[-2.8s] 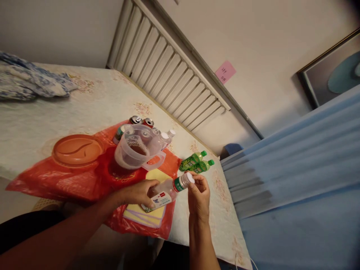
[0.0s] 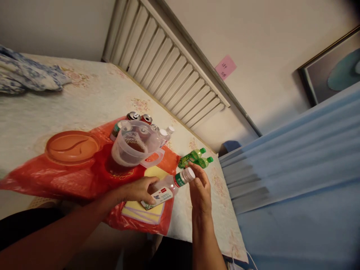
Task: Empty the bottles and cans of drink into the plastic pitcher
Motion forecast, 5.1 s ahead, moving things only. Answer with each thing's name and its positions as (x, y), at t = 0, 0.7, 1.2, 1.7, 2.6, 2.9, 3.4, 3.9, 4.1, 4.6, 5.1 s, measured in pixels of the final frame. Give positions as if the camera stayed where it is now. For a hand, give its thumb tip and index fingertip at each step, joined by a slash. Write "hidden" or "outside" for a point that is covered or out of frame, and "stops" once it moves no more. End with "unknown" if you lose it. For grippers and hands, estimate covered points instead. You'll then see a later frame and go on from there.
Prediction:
clear bottle with green and white label: (166, 189) (166, 189) (166, 188) (175, 187) (216, 197) (216, 191) (211, 175) (207, 173) stops
left hand: (154, 203)/(160, 191) (153, 203)/(159, 191) (155, 201)/(161, 188) (160, 201)/(166, 184) (156, 190)/(156, 190) (154, 190)/(155, 191) (153, 191)/(155, 191) (152, 190)/(155, 188) stops
right hand: (194, 177)/(194, 166) (187, 177)/(193, 165) (184, 180)/(191, 166) (172, 194)/(177, 182) (211, 198)/(212, 193) (210, 191)/(211, 187) (206, 175)/(209, 171) (197, 179)/(200, 175) (195, 180)/(198, 177) stops

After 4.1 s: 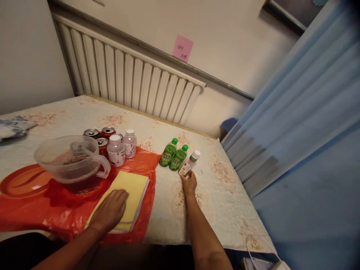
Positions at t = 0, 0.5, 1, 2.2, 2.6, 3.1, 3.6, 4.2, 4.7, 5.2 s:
clear bottle with pink and white label: (130, 145) (130, 145) (130, 145) (130, 145) (130, 145) (130, 145) (130, 145) (130, 145) (126, 146) (133, 154)
white bottle cap: (130, 132) (130, 132) (130, 132) (130, 132) (130, 132) (130, 132) (130, 132) (130, 132) (127, 136) (130, 150)
right hand: (182, 176)/(187, 171) (183, 174)/(187, 171) (183, 174)/(186, 171) (183, 174)/(187, 170) (183, 175)/(187, 170) (184, 175)/(190, 170) (184, 186)/(186, 180) (171, 188)/(171, 185) (129, 143)/(128, 130) (138, 150)/(137, 143)

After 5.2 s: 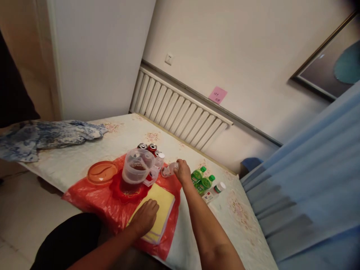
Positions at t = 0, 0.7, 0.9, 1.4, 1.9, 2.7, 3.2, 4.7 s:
clear bottle with pink and white label: (170, 170) (171, 208) (164, 217) (143, 222) (127, 222) (117, 231) (127, 234) (144, 240)
white bottle cap: (176, 168) (191, 203) (186, 210) (173, 203) (156, 209) stops
clear plastic pitcher: (136, 170) (136, 170) (136, 170) (136, 170) (136, 170) (138, 170) (165, 191) (194, 264)
left hand: (154, 213)/(158, 212) (162, 223)/(166, 198) (155, 235)/(159, 208) (140, 248)/(140, 219) (123, 246)/(124, 219) (113, 251)/(115, 225) (117, 263)/(122, 229) outside/(138, 232)
right hand: (177, 168)/(176, 162) (187, 207)/(188, 201) (182, 212)/(179, 207) (173, 202)/(171, 196) (159, 200)/(160, 200) (159, 164)/(158, 173) (192, 174)/(194, 189) (219, 235)/(233, 250)

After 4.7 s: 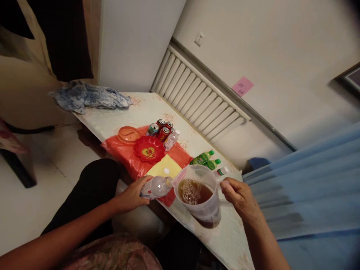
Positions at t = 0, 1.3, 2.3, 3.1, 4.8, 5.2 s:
clear bottle with pink and white label: (155, 187) (155, 189) (154, 189) (152, 189) (143, 185) (145, 188)
clear plastic pitcher: (198, 195) (198, 194) (197, 194) (192, 192) (157, 138) (157, 138)
left hand: (146, 200)/(154, 178) (145, 201)/(154, 180) (143, 201)/(152, 180) (141, 201)/(150, 180) (134, 197)/(142, 177) (135, 201)/(144, 179)
right hand: (220, 182)/(228, 195) (216, 182)/(226, 194) (214, 181)/(225, 193) (211, 181)/(220, 191) unknown

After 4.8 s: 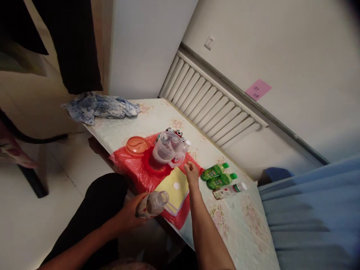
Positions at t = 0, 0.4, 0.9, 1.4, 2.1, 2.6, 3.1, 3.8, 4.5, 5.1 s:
clear bottle with pink and white label: (152, 205) (155, 209) (165, 208) (170, 215) (175, 221) (175, 222) (175, 223) (176, 223) (178, 220) (191, 208)
white bottle cap: (177, 185) (177, 186) (191, 205) (200, 214) (199, 220) (199, 222) (197, 221) (197, 217) (199, 215) (206, 202)
left hand: (143, 220)/(151, 194) (144, 226)/(153, 198) (155, 225)/(163, 198) (160, 234)/(168, 205) (163, 235)/(171, 211) (163, 236)/(170, 212) (162, 236)/(171, 210) (164, 237)/(173, 213) (169, 235)/(174, 211) (181, 214)/(184, 200)

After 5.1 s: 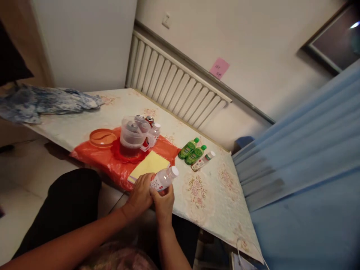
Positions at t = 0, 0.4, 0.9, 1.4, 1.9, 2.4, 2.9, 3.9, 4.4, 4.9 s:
clear bottle with pink and white label: (163, 180) (183, 183) (208, 175) (207, 170) stops
white bottle cap: (174, 171) (197, 174) (219, 170) (216, 164) stops
left hand: (154, 187)/(155, 176) (161, 180)/(162, 174) (152, 171)/(152, 170) stops
right hand: (153, 188)/(163, 178) (179, 184)/(184, 182) (205, 175)/(209, 176) (204, 171)/(208, 171) (200, 172)/(204, 174) stops

